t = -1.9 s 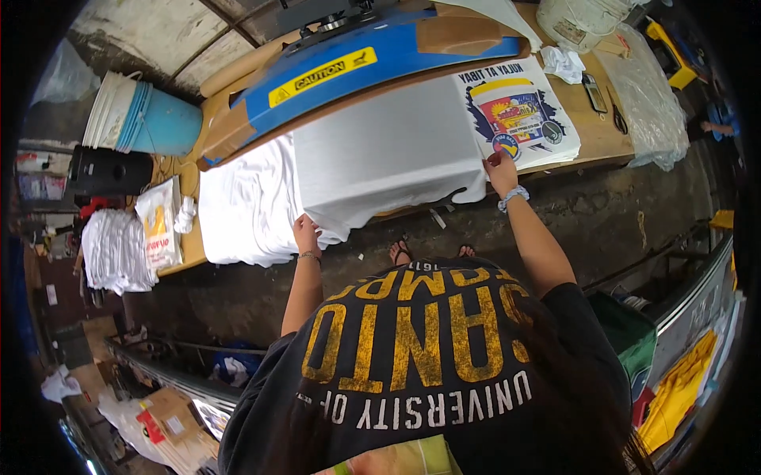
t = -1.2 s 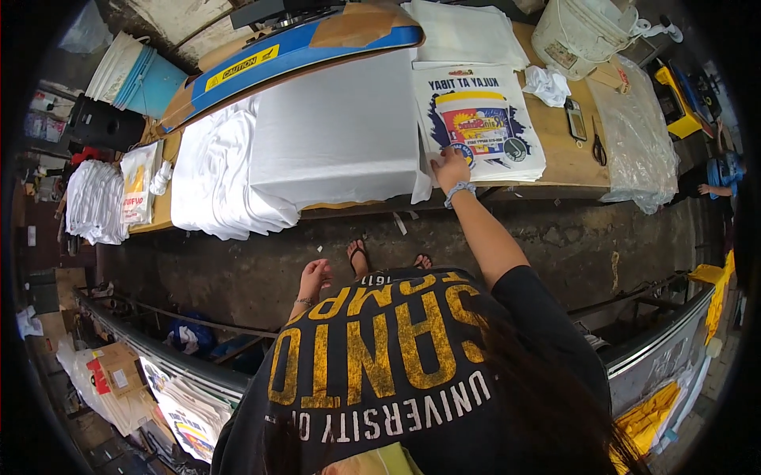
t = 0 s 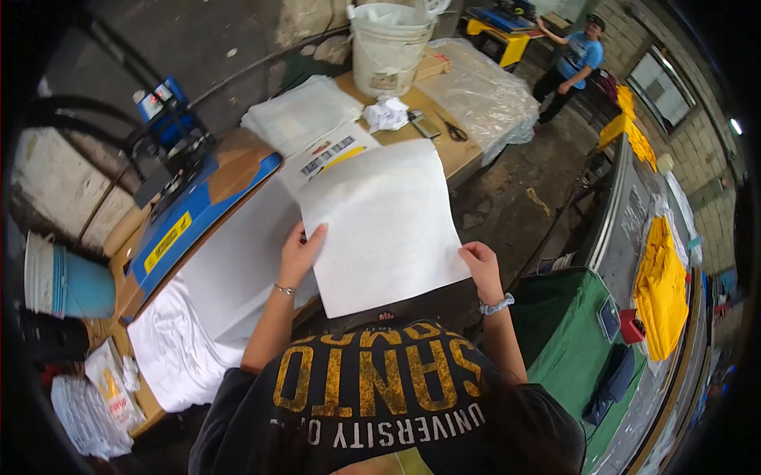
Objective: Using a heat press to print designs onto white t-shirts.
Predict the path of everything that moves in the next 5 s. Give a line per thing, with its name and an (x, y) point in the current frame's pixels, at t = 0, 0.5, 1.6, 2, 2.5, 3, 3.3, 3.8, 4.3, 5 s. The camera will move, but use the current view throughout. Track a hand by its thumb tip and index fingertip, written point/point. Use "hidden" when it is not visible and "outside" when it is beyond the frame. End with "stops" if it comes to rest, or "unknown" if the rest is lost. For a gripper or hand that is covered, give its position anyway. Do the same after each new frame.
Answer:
printed transfer paper sheet: (383, 228) (285, 264) (244, 252) (244, 255) (240, 262) (244, 265) (244, 265) (244, 265) (241, 256) (244, 252)
left hand: (320, 227)/(320, 227) (226, 280)/(220, 288) (214, 256)/(201, 245) (208, 254)/(195, 245) (210, 281)/(199, 272) (196, 303)/(203, 301) (185, 319)/(184, 311) (186, 314)/(180, 309) (225, 315)/(213, 302) (226, 316)/(214, 303)
right hand: (460, 250)/(460, 251) (342, 242)/(346, 239) (311, 234)/(317, 228) (312, 232)/(317, 225) (315, 242)/(311, 225) (332, 195)/(325, 192) (353, 190)/(337, 174) (343, 195)/(333, 182) (317, 243)/(308, 232) (318, 244)/(309, 232)

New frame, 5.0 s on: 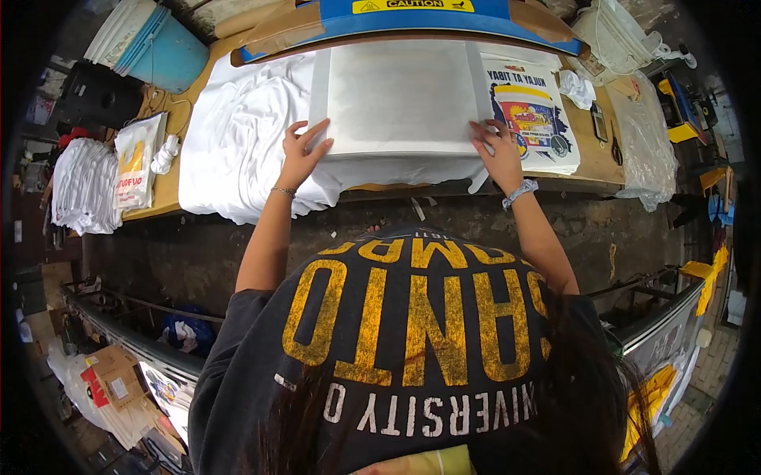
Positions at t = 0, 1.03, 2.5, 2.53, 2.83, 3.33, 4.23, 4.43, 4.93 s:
blue heat press lid with handle: (410, 17) (415, 40) (413, 84) stops
white t-shirt panel with neck cutout: (244, 131) (244, 131) (252, 128) (251, 127) (235, 132) (222, 141) (108, 162) (128, 158) (104, 134)

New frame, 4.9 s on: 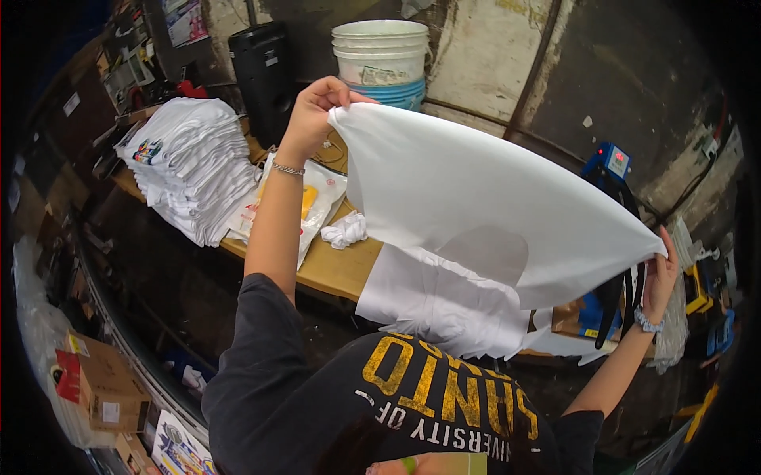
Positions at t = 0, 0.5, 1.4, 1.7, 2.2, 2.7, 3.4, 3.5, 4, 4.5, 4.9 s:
white t-shirt panel with neck cutout: (476, 202) (504, 255) (507, 321) (525, 313) (521, 219) (517, 171) (499, 243) (491, 246) (442, 293) (445, 284) (444, 268)
left hand: (359, 111)/(342, 105) (345, 94)/(322, 102) (451, 305)/(441, 313) (450, 261)/(446, 268) (402, 76)/(411, 78) (336, 29)/(343, 35) (217, 100)/(234, 84) (232, 101)/(244, 89) (349, 173)/(350, 175) (416, 247)/(412, 239) (474, 308)/(467, 300)
right hand: (658, 251)/(658, 233) (671, 252)/(672, 236) (608, 306)/(607, 294) (645, 319)/(646, 304) (699, 263)/(700, 249) (693, 222)/(692, 210) (694, 302)/(701, 283) (695, 297)/(699, 285) (593, 268)/(590, 259) (498, 269)/(505, 256) (449, 263)/(454, 252)

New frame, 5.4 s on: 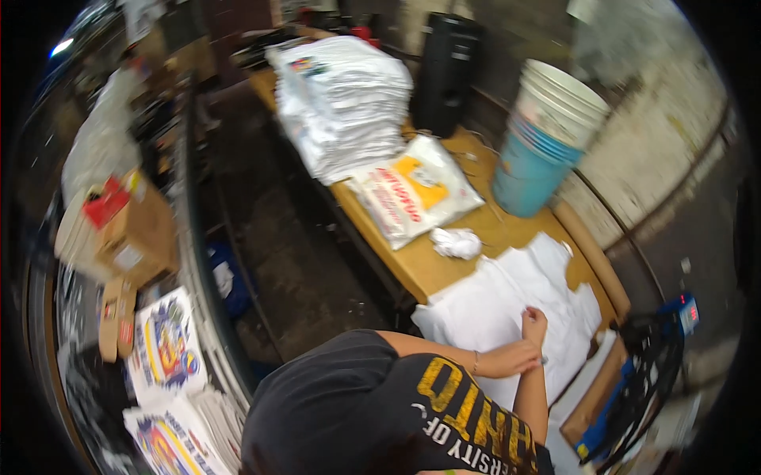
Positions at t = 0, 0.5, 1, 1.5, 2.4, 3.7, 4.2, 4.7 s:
blue heat press lid with handle: (618, 404) (618, 404) (618, 404) (618, 404) (618, 404) (618, 404) (611, 417) (612, 417)
left hand: (536, 366)/(532, 363) (538, 389)/(532, 383) (522, 410)/(519, 402) (500, 406)/(494, 399) (469, 408)/(456, 406) (545, 469)/(546, 466) (573, 469)/(584, 459) (579, 468)/(579, 459)
right hand: (526, 310)/(529, 306) (536, 345)/(526, 344) (514, 363)/(510, 361) (476, 375)/(474, 368) (443, 430)/(446, 426) outside outside outside

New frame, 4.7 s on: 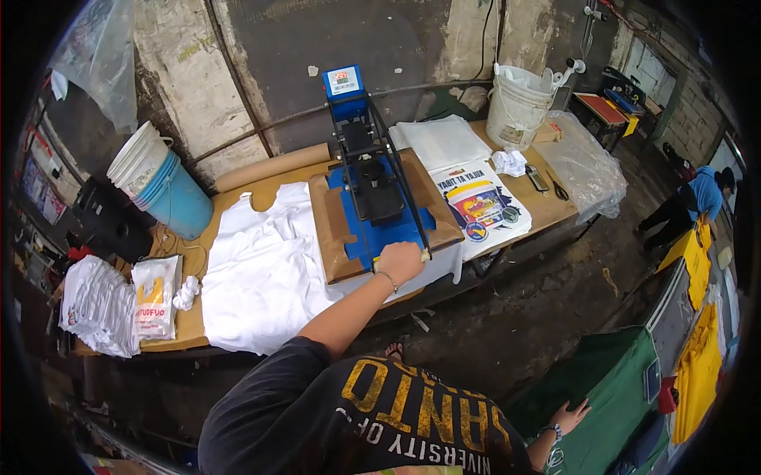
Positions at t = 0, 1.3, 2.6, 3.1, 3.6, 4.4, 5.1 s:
left hand: (421, 264)/(409, 261) (409, 249)/(397, 247) (411, 249)/(399, 246) unknown

